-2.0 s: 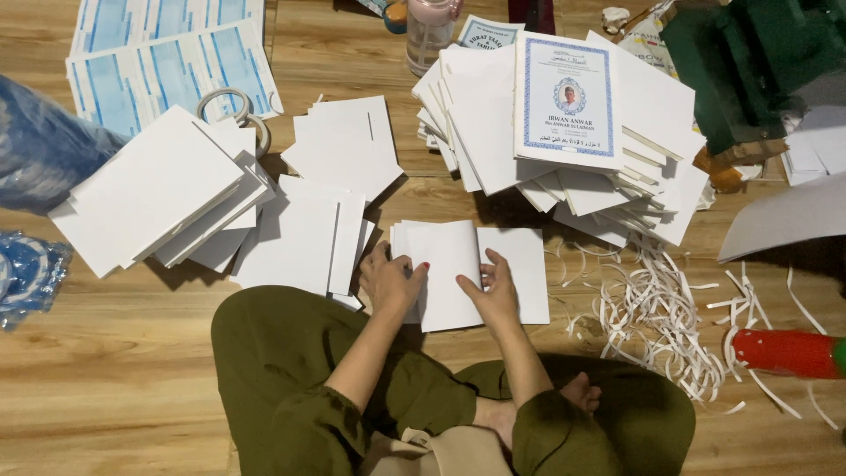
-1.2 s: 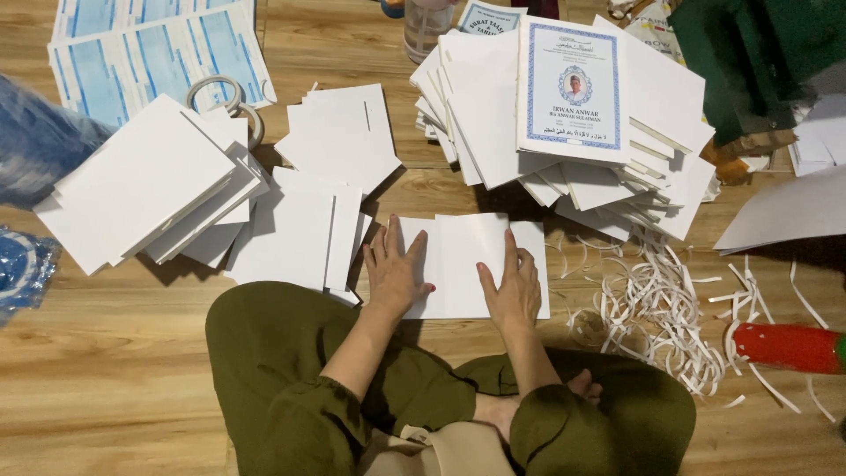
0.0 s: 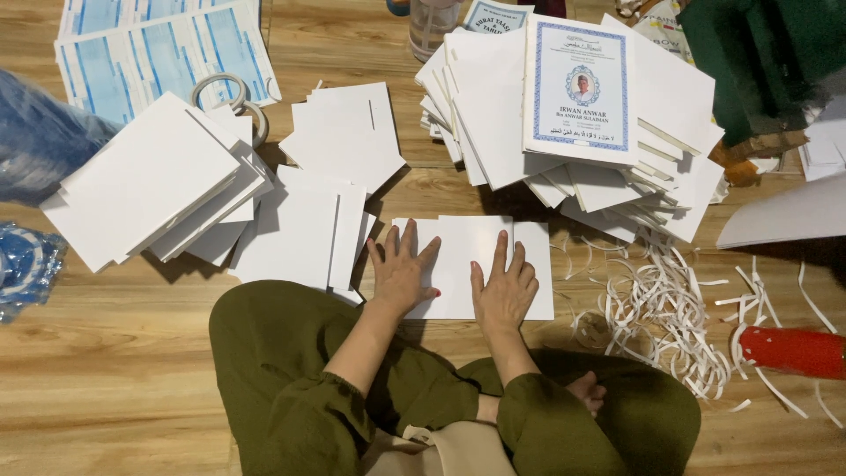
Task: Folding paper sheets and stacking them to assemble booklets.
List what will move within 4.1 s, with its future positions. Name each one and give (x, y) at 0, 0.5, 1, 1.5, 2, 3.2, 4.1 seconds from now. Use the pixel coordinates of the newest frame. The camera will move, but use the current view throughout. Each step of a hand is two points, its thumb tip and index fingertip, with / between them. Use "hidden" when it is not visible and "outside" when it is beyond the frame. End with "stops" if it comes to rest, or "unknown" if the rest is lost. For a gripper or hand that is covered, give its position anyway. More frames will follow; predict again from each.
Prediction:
left hand: (435, 293)/(435, 241) (435, 294)/(434, 242) (435, 294)/(436, 243) (437, 294)/(436, 243) (438, 289)/(457, 241) (465, 294)/(492, 254) (469, 306)/(470, 248)
right hand: (473, 261)/(503, 233) (473, 262)/(502, 234) (472, 261)/(502, 234) (472, 262)/(502, 235) (473, 262)/(501, 235) (508, 237)/(523, 249) (498, 284)/(516, 281)

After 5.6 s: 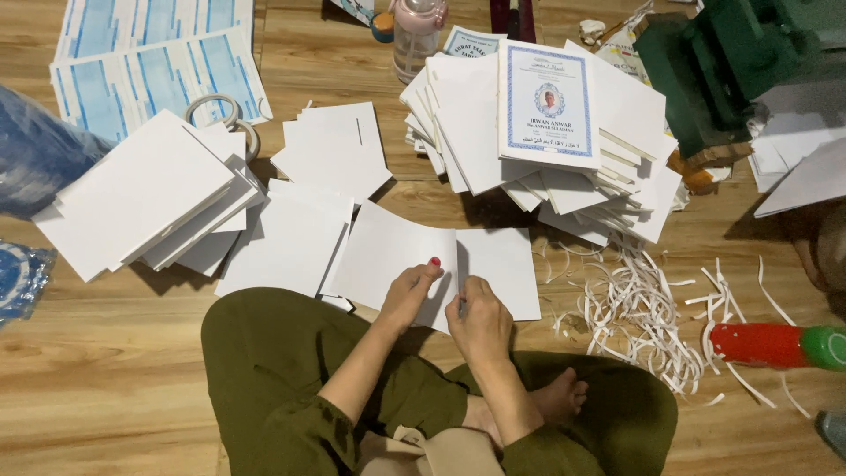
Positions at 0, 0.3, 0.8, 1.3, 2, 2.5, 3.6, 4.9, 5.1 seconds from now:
white paper sheet: (403, 260) (473, 281) (455, 274) stops
left hand: (435, 259)/(438, 272) (417, 282)/(420, 269) (435, 277)/(419, 271) (422, 294)/(422, 258) (422, 291)/(428, 261) (423, 295)/(428, 255) (421, 292)/(429, 256) (459, 301)/(480, 270) (454, 306)/(479, 270)
right hand: (460, 300)/(464, 302) (550, 293)/(559, 292) (468, 287)/(468, 276) (468, 280)/(500, 242) (465, 281)/(487, 246) (460, 283)/(481, 250) (459, 283)/(479, 253) (502, 285)/(515, 290) (501, 250)/(513, 256)

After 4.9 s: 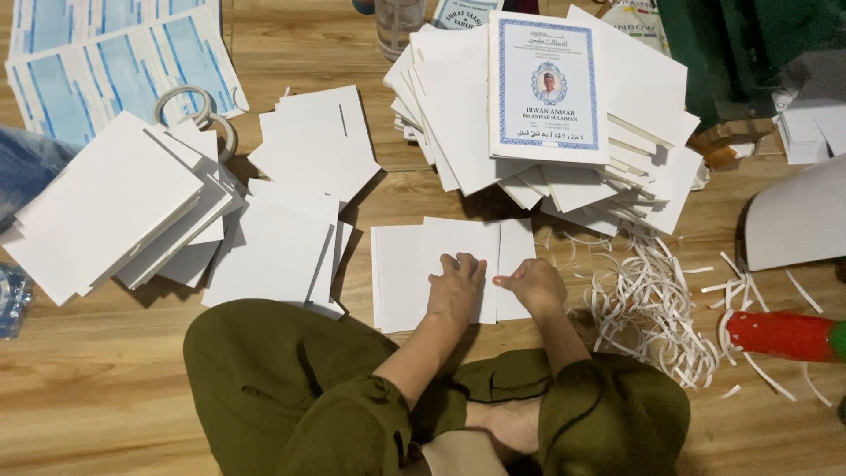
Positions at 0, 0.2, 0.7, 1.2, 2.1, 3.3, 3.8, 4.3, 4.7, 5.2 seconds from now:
white paper sheet: (460, 267) (459, 267) (458, 265) (460, 265) (429, 257) (258, 259) stops
white paper sheet: hidden hidden hidden hidden (501, 268) (419, 268) (442, 274) (461, 273) stops
left hand: (456, 298)/(479, 264) (451, 304)/(477, 264) (450, 304)/(474, 261) (465, 327)/(476, 267) (442, 282)/(375, 239) (424, 275)/(405, 282) (418, 277)/(393, 234) (416, 296)/(419, 252) stops
right hand: (502, 279)/(517, 283) (502, 241)/(515, 246) (496, 271)/(515, 275) (502, 330)/(512, 324) (458, 298)/(466, 292) (412, 326)/(425, 315) (455, 280)/(488, 244) (462, 273)/(493, 236) (457, 271)/(488, 237) (456, 271)/(487, 238)

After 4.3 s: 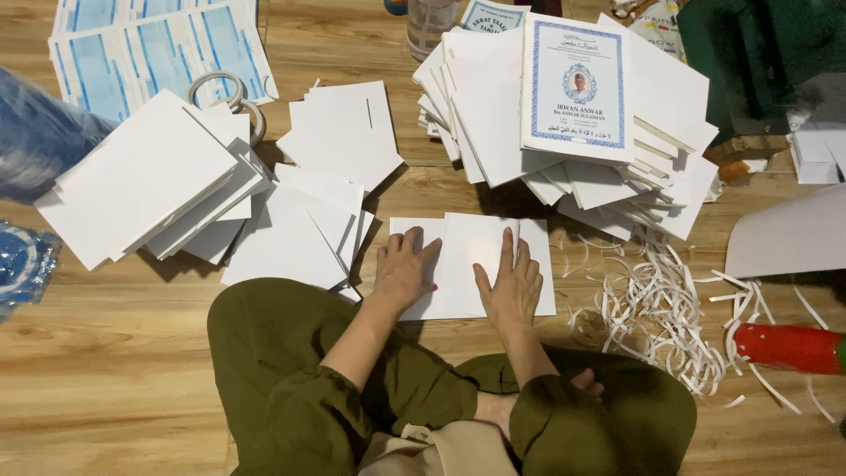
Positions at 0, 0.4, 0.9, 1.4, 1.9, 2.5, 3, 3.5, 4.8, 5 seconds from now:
white paper sheet: (476, 266) (474, 266) (474, 266) (473, 267) (476, 265) (476, 261) (474, 263) (471, 266) (467, 257) (437, 244)
left hand: (431, 287)/(436, 244) (433, 288)/(437, 243) (431, 289)/(438, 243) (431, 289)/(437, 245) (457, 285)/(472, 262) (481, 284)/(489, 248) (466, 290)/(488, 249) (465, 290)/(486, 252) (457, 276)/(411, 228) (419, 259)/(388, 225)
right hand: (477, 266)/(508, 232) (471, 264)/(503, 232) (470, 265)/(501, 234) (469, 265)/(500, 234) (479, 274)/(498, 234) (502, 308)/(524, 316) (514, 261)/(529, 263) (509, 252)/(524, 260) (500, 304)/(506, 292) (485, 297)/(482, 287)

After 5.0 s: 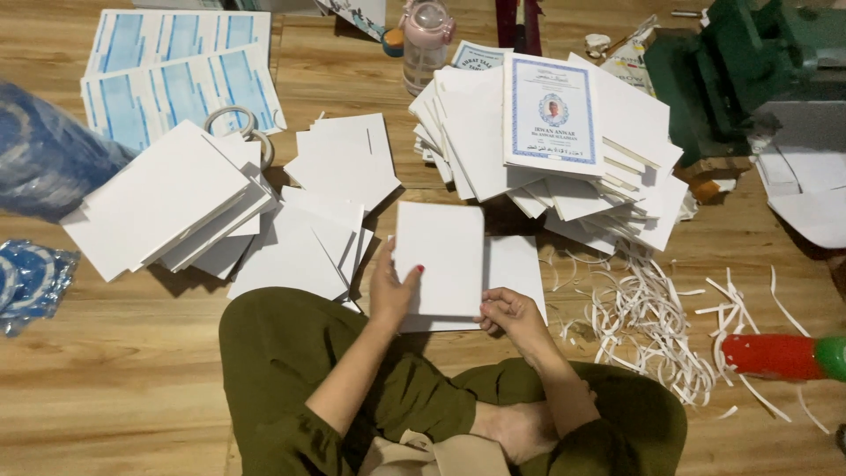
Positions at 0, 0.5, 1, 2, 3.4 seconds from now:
white paper sheet: (439, 259) (320, 231) stops
white paper sheet: (505, 274) (467, 283) (458, 279) (473, 272) (472, 278)
left hand: (423, 269)/(395, 240) (397, 282)/(377, 241) (457, 292)/(434, 287) (428, 298)/(437, 252) (439, 303)/(439, 255)
right hand: (485, 307)/(481, 298) (510, 313)/(545, 299) (501, 307)/(507, 307) (480, 278)/(503, 243) (474, 285)/(497, 252)

